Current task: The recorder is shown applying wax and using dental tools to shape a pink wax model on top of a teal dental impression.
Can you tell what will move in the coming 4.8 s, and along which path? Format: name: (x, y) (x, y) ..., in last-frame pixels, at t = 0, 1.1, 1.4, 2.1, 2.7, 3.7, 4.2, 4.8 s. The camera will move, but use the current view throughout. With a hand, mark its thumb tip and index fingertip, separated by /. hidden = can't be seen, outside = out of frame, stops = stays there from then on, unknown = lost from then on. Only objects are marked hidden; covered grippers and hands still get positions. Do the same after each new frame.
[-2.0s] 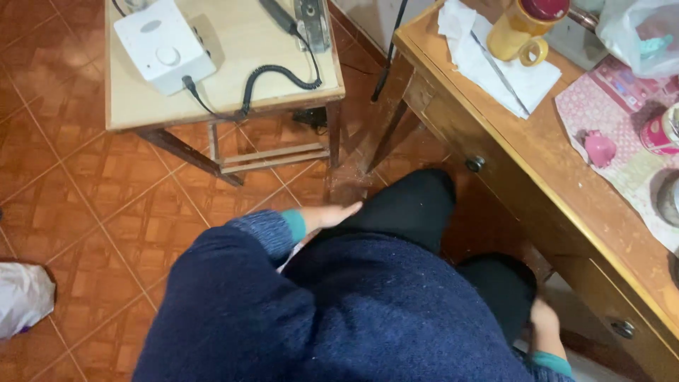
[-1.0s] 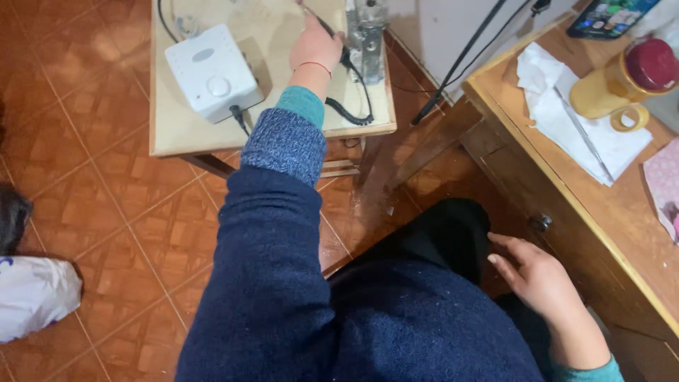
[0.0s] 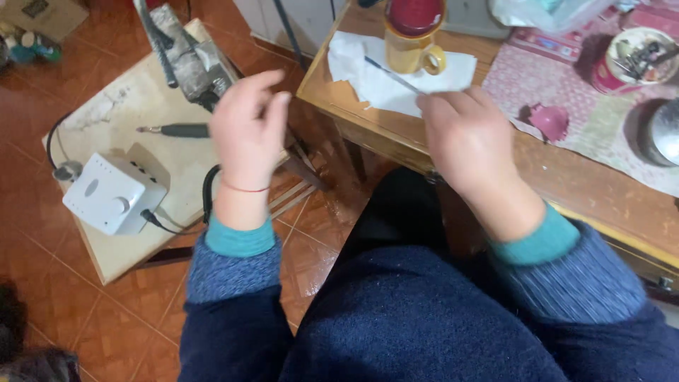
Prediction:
metal dental spatula: (420, 93) (397, 176) (400, 169) (375, 191) (403, 176) (367, 195) (371, 194) (378, 189)
left hand: (280, 97)/(273, 80) (359, 170)/(347, 183) (284, 156)/(286, 149) (357, 186)/(350, 206) (304, 165)/(292, 183) (345, 188)/(349, 193) (336, 193)/(328, 202) (326, 197)/(317, 202)
right hand: (431, 118)/(421, 106) (402, 178)/(411, 173) (400, 170)/(406, 162) (372, 190)/(372, 184) (394, 179)/(406, 179) (366, 196)/(363, 189) (370, 199)/(372, 190) (375, 191)/(378, 183)

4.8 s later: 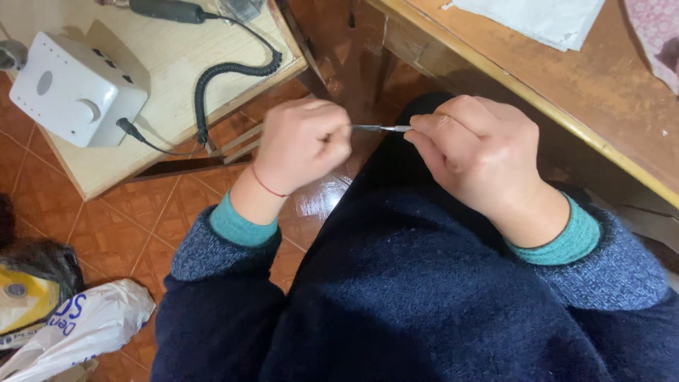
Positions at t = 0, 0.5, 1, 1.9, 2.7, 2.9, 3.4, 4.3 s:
metal dental spatula: (410, 128) (538, 81) (573, 90) (616, 78) outside (667, 138) outside (655, 116)
yellow mug: outside outside outside outside (590, 21) (606, 48) (610, 58) (611, 70)
left hand: (345, 132)/(333, 137) (308, 106)/(296, 117) outside outside (538, 66)/outside (551, 82)/outside (543, 102)/outside (561, 103)/outside
right hand: (410, 132)/(417, 122) (536, 81)/(550, 79) (567, 88)/(583, 88) (618, 91)/(625, 78) (666, 112)/(678, 103) (644, 95)/(650, 79) (667, 125)/(646, 108) (619, 91)/(639, 86)

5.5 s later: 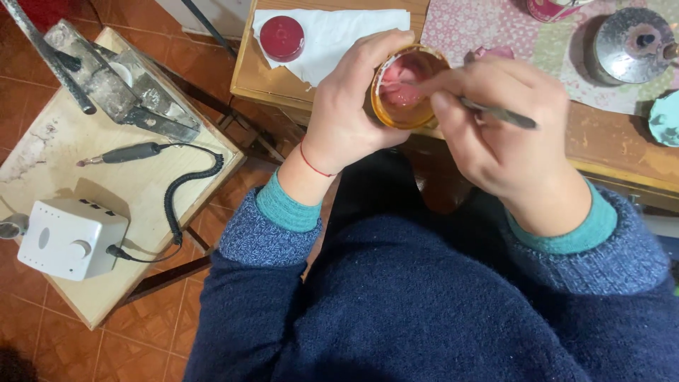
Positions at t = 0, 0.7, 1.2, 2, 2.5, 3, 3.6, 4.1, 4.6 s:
metal dental spatula: (467, 103) (474, 92) (490, 117) (501, 114) (486, 80) (495, 70) (462, 113) (462, 118) (498, 73)
yellow mug: (408, 88) (410, 82) (415, 80) (412, 71) (418, 79) (415, 77) (407, 68) (411, 73) (414, 75)
left hand: (416, 122)/(401, 43) (417, 112)/(401, 40) (415, 116)/(407, 30) (411, 105)/(398, 28) (416, 108)/(408, 37) (414, 103)/(402, 36) (404, 100)/(393, 29) (407, 107)/(403, 28) (410, 99)/(402, 35)
right hand: (437, 95)/(433, 92) (446, 78)/(441, 82) (478, 109)/(475, 108) (487, 116)/(479, 116) (460, 70)/(459, 85) (486, 59)/(481, 66) (460, 110)/(447, 106) (444, 106)/(442, 107) (476, 63)/(471, 71)

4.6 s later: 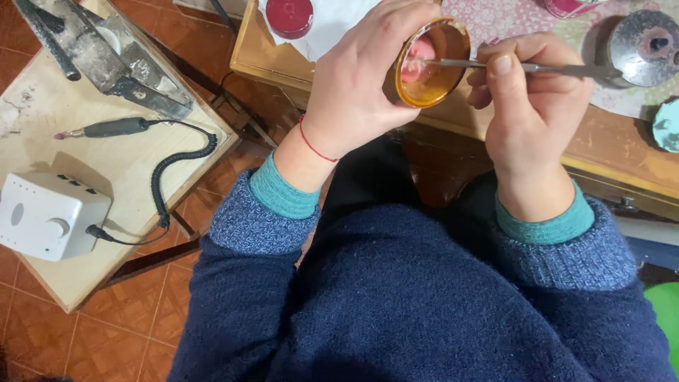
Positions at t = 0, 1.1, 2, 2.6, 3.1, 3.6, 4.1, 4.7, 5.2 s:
metal dental spatula: (518, 67) (529, 90) (493, 51) (477, 63) (352, 40) (326, 56) (353, 79) (367, 32) (365, 54)
yellow mug: (431, 64) outside outside stops
round dark red lid: (289, 15) hidden outside outside hidden hidden hidden hidden hidden
left hand: (424, 89)/(428, 19) (390, 5)/outside outside unknown
right hand: (497, 55)/(490, 64) (497, 116)/(526, 34) (490, 75)/(489, 74) (476, 85)/(482, 80) (366, 63)/(356, 38) (340, 74)/(332, 57) (365, 90)/(362, 84) (384, 50)/(369, 44) (385, 60)/(371, 57)

